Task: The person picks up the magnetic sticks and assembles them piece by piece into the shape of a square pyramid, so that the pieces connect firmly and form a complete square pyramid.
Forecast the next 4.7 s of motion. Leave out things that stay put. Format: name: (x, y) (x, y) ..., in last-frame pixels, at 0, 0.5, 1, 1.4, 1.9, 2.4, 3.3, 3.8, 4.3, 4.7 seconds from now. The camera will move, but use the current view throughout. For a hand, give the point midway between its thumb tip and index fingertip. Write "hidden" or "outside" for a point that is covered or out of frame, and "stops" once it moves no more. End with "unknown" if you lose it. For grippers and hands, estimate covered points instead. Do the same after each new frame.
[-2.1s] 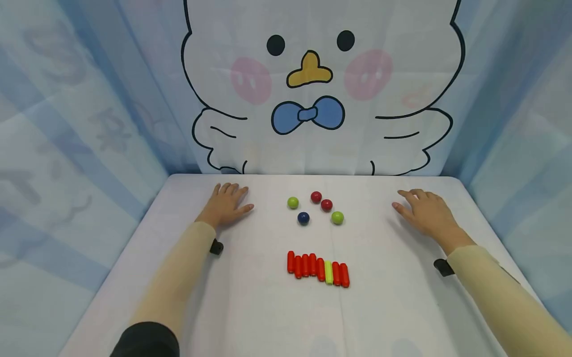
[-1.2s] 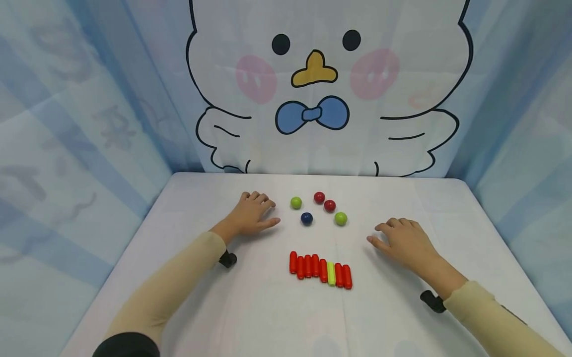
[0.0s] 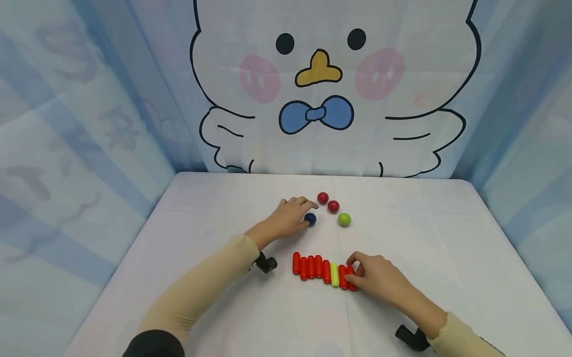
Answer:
dark blue magnetic ball: (310, 219) (308, 224) (305, 231) (307, 234) stops
red magnetic stick: (351, 278) (354, 275) (357, 264) (349, 253) (340, 243) (332, 237) (322, 234) stops
left hand: (315, 216) (312, 223) (308, 230) (310, 234) stops
right hand: (347, 273) (355, 275) (357, 267) (350, 256) (340, 246) (332, 240) (322, 237) (322, 237) (323, 234) (335, 223)

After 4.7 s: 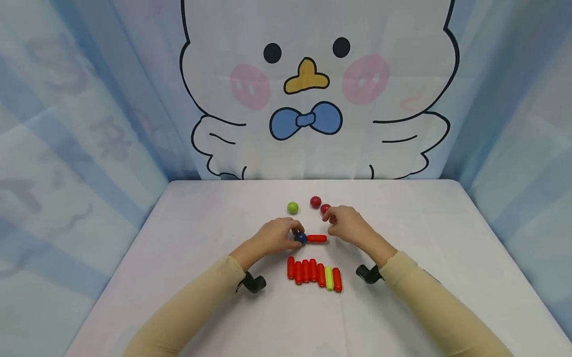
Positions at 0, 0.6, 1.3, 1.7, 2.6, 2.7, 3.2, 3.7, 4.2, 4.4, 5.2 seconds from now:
green magnetic ball: (336, 222) (336, 222) (347, 219) (351, 221) (350, 226) (350, 227) (347, 231) (342, 235) (336, 236) stops
right hand: (327, 226) (335, 219) (346, 218) (352, 221) (350, 227) (349, 228) (347, 232) (342, 235) (336, 237) stops

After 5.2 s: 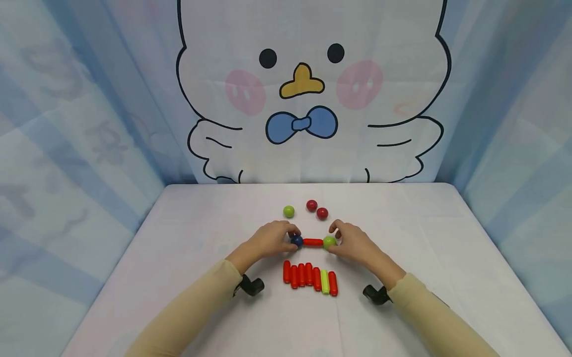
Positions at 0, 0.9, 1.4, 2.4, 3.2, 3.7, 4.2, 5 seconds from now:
dark blue magnetic ball: (297, 242) (304, 230) (308, 224) (313, 223) stops
green magnetic ball: (329, 242) (327, 253) (324, 249) (313, 252) stops
red magnetic stick: (333, 284) (333, 284) (333, 284) (341, 270) (343, 253) (333, 251) (327, 250) (326, 251)
left hand: (300, 242) (320, 247) (323, 240) (316, 241) stops
right hand: (330, 241) (338, 279) (337, 280) (342, 273) (343, 255) (333, 253) (327, 252) (326, 253)

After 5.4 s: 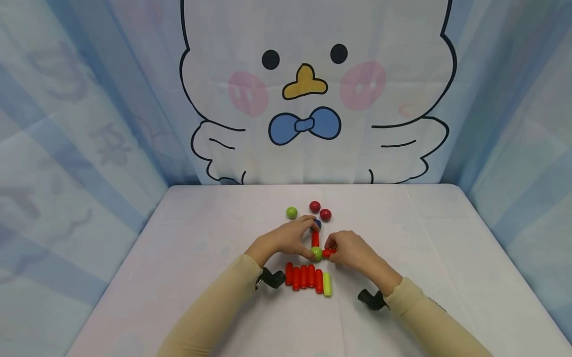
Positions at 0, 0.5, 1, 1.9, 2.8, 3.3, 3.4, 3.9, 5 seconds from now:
red magnetic ball: (325, 214) (325, 214) (325, 214) (342, 228) (350, 247) (348, 251) (347, 251) hidden (349, 253)
lime green magnetic stick: (328, 285) (328, 285) (328, 285) (328, 285) (328, 285) (328, 285) (328, 285) (328, 285) (341, 282)
right hand: (329, 254) (332, 243) (333, 223) (342, 229) (349, 251) (346, 254) (345, 254) (338, 256) (346, 284)

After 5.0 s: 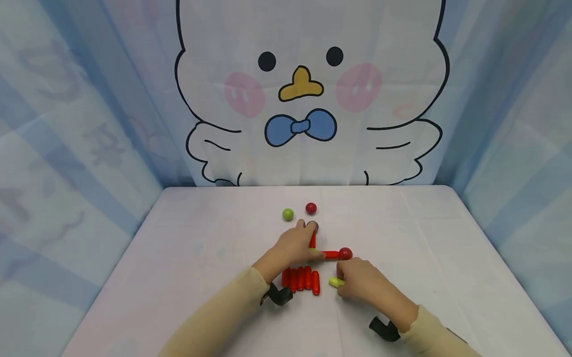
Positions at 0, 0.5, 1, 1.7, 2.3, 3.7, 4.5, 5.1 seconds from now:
dark blue magnetic ball: (314, 226) (317, 223) (330, 221) (336, 230) stops
red magnetic stick: (313, 241) (312, 234) (319, 229) stops
green magnetic ball: (316, 256) (312, 245) (308, 235) (306, 231) stops
red magnetic stick: (331, 255) (324, 253) (318, 247) (308, 245) stops
red magnetic ball: (345, 254) (338, 257) (329, 259) (312, 260) (312, 255) stops
lime green magnetic stick: (338, 283) (356, 280) (355, 280) (353, 274) (333, 257) (328, 254) stops
left hand: (321, 244) (315, 243) (315, 234) stops
right hand: (342, 285) (360, 283) (359, 282) (356, 276) (333, 259) (309, 281) (308, 294) (329, 256)

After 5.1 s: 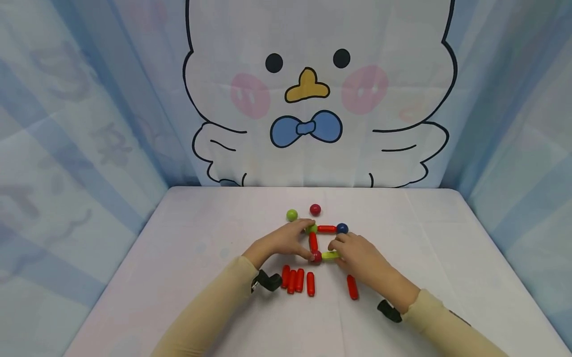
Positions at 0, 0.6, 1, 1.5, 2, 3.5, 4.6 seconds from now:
red magnetic ball: (316, 210) (316, 210) (316, 210) (315, 209) (330, 210) (352, 255) (349, 258)
right hand: (333, 258) (331, 254) (334, 222) (328, 215) (330, 205) (348, 256) (357, 285)

